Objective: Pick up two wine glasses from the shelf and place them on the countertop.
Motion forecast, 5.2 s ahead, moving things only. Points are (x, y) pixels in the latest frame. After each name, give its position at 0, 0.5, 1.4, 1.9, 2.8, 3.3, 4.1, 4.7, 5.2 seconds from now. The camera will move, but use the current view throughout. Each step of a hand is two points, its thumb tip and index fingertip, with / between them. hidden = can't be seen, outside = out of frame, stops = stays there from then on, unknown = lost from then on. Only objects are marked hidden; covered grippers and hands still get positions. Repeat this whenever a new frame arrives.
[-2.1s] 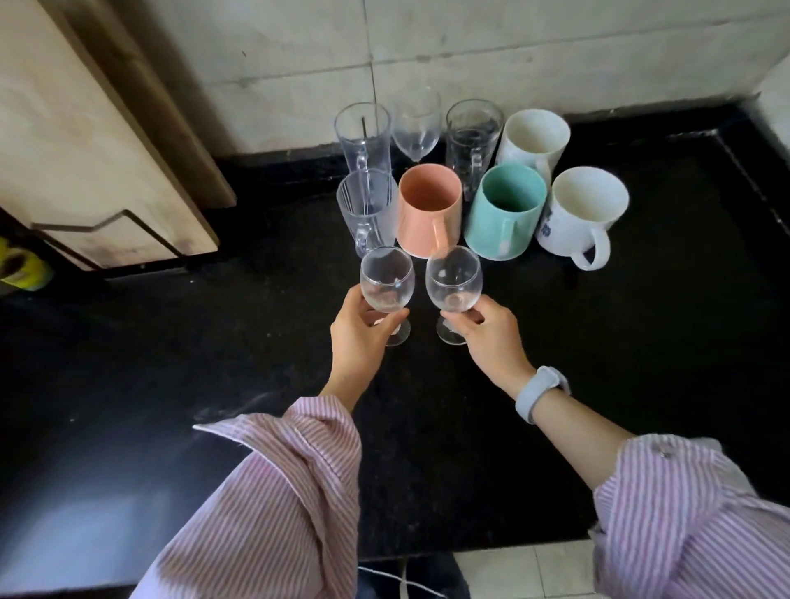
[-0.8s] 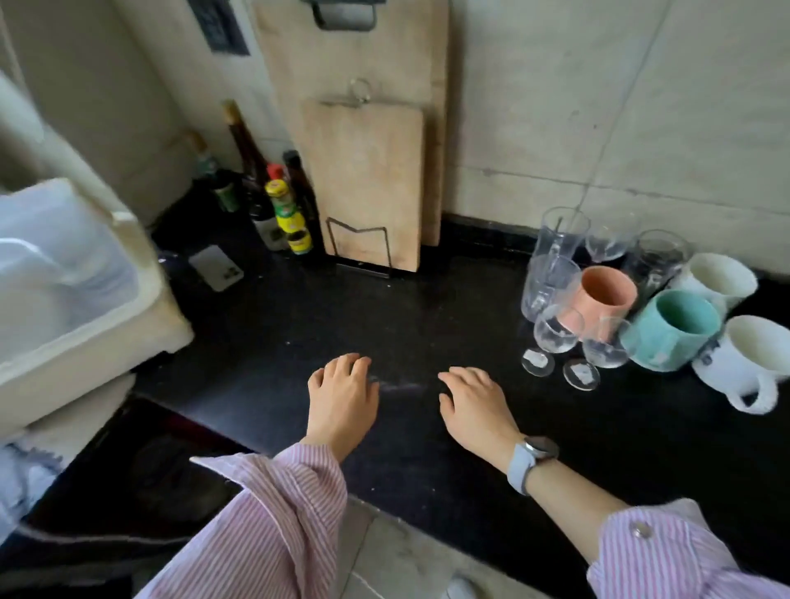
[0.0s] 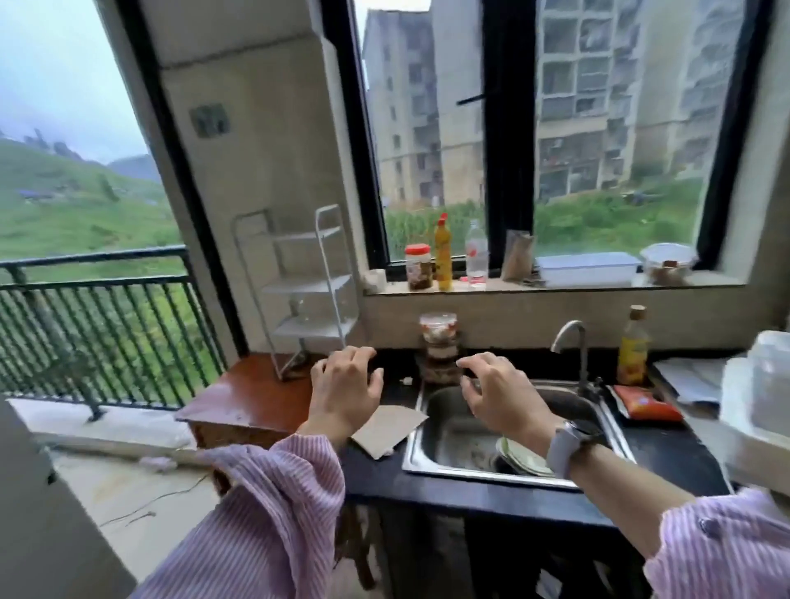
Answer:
clear wine glass: hidden (296, 305) (296, 305) (296, 305) (279, 325) (350, 305) outside hidden hidden
clear wine glass: hidden hidden (323, 304) (323, 304) (308, 325) (381, 318) hidden hidden hidden
left hand: (378, 368)/(372, 354) (242, 343)/(241, 335) (278, 327)/(281, 323) (305, 317)/(297, 308) (288, 332)/(286, 335) (361, 317)/(360, 315) outside unknown
right hand: (462, 376)/(456, 359) (297, 341)/(296, 333) (303, 329)/(309, 320) (329, 316)/(344, 307) (307, 333)/(308, 333) (376, 327)/(381, 326) unknown

